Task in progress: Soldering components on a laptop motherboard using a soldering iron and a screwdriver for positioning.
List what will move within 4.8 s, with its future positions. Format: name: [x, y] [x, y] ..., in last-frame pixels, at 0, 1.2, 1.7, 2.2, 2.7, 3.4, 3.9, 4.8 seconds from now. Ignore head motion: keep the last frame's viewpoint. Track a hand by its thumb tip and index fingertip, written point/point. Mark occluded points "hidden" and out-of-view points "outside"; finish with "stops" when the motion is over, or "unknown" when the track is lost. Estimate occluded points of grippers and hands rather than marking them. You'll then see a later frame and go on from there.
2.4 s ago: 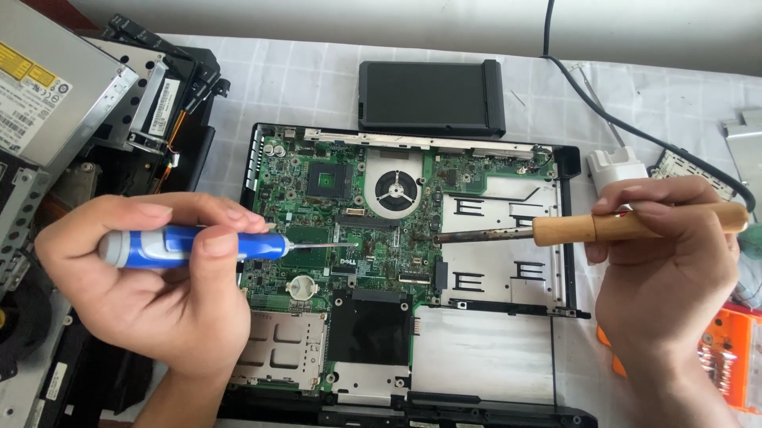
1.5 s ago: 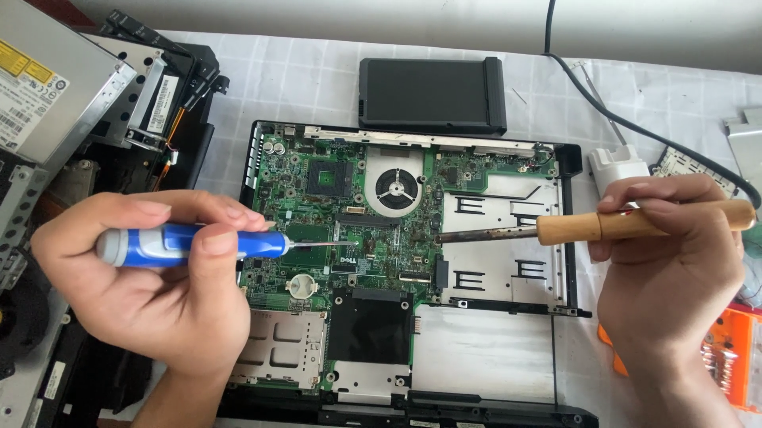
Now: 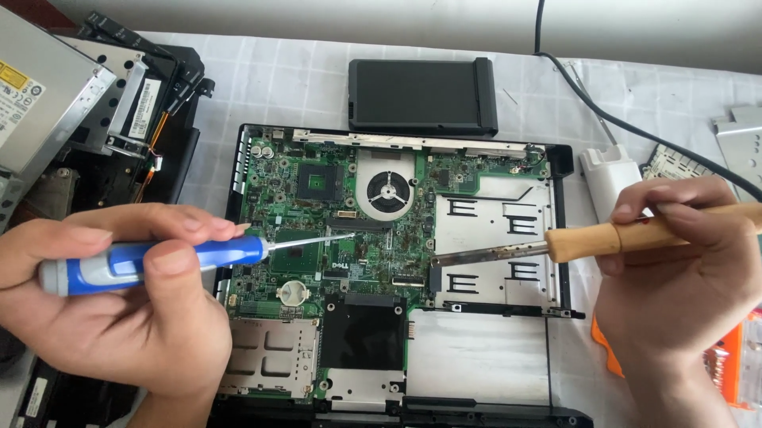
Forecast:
blue and gray screwdriver: [208, 254] [191, 255] [187, 255] [144, 279] [186, 270] [194, 263] [194, 265] [197, 270]
wooden-handled soldering iron: [611, 239] [538, 242] [534, 241] [537, 238] [560, 241] [559, 235] [561, 235] [551, 238]
left hand: [175, 228]/[97, 234] [154, 222]/[88, 234] [149, 222]/[81, 232] [44, 258]/[47, 224] [85, 239]/[109, 218] [111, 234]/[118, 210] [112, 236]/[115, 210] [107, 245]/[105, 212]
right hand: [677, 217]/[667, 212] [594, 229]/[581, 232] [586, 228]/[574, 230] [589, 227]/[577, 224] [615, 223]/[607, 215] [616, 219]/[606, 215] [622, 220]/[610, 217] [607, 221]/[594, 220]

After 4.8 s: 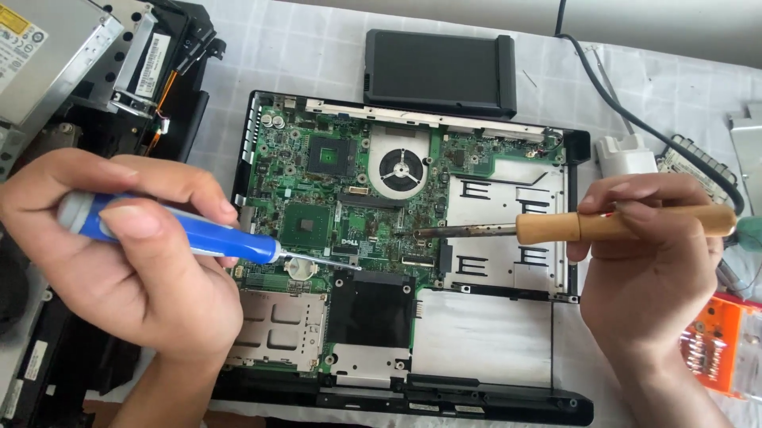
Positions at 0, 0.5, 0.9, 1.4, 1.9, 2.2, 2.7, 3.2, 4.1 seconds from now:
wooden-handled soldering iron: [574, 227] [573, 226] [574, 225] [574, 222] [574, 222] [574, 221] [578, 222] [579, 224] [603, 229]
left hand: [127, 204]/[117, 172] [111, 202]/[106, 177] [124, 186]/[109, 185] [139, 182]/[124, 189] [165, 183]/[129, 187] [158, 182]/[126, 187] [163, 186]/[127, 190] [160, 184]/[120, 187] [146, 192]/[112, 203]
right hand: [635, 212]/[622, 210] [637, 211]/[626, 211] [636, 210]/[624, 207] [636, 209]/[625, 203] [635, 207]/[620, 202] [633, 206]/[622, 204] [642, 207]/[628, 206] [643, 209]/[631, 205] [671, 213]/[659, 207]

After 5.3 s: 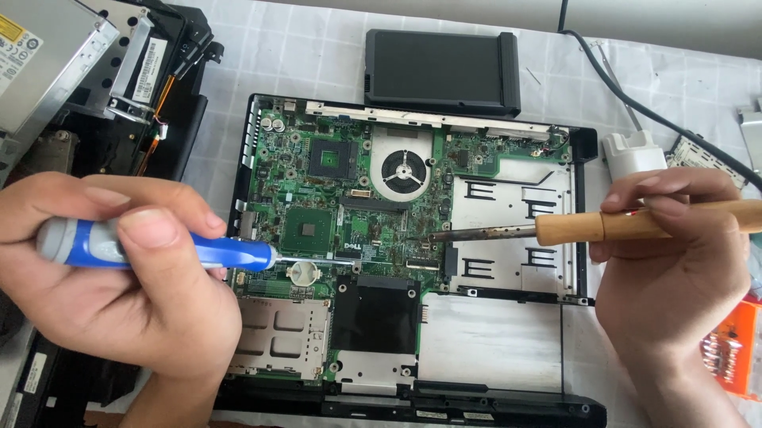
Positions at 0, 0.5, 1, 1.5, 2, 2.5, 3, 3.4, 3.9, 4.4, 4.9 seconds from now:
blue and gray screwdriver: [212, 252] [214, 250] [212, 250] [210, 251] [212, 250] [211, 252] [210, 253] [212, 253] [211, 254] [201, 258] [113, 245]
wooden-handled soldering iron: [598, 227] [597, 227] [597, 227] [613, 221] [616, 216] [616, 218] [615, 218] [615, 217] [617, 216] [627, 226] [555, 217]
left hand: [146, 204]/[110, 207] [149, 202]/[114, 207] [142, 204]/[111, 209] [142, 204]/[111, 210] [142, 204]/[111, 209] [140, 202]/[109, 208] [138, 205]/[108, 210] [143, 203]/[109, 208] [136, 206]/[110, 213] [117, 210]/[92, 217] outside
right hand: [667, 209]/[654, 205] [664, 209]/[656, 203] [663, 211]/[653, 202] [684, 202]/[671, 196] [683, 201]/[678, 191] [682, 203]/[676, 196] [681, 198]/[675, 191] [680, 197]/[677, 189] [682, 199]/[679, 191] [698, 207]/[690, 195] [652, 213]/[600, 203]

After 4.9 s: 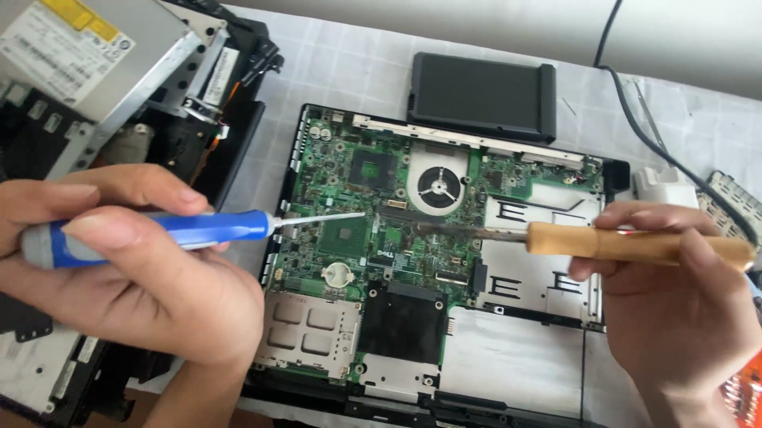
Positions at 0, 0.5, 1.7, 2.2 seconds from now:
blue and gray screwdriver: [206, 229] [188, 215] [252, 193] [251, 194]
wooden-handled soldering iron: [589, 243] [528, 231] [513, 250] [501, 254]
left hand: [91, 215]/[85, 202] [65, 221]/[64, 198] [230, 176]/[196, 167] [227, 173]/[187, 167]
right hand: [688, 246]/[636, 232] [602, 260]/[574, 242] [580, 282]/[557, 270] [565, 293]/[538, 279]

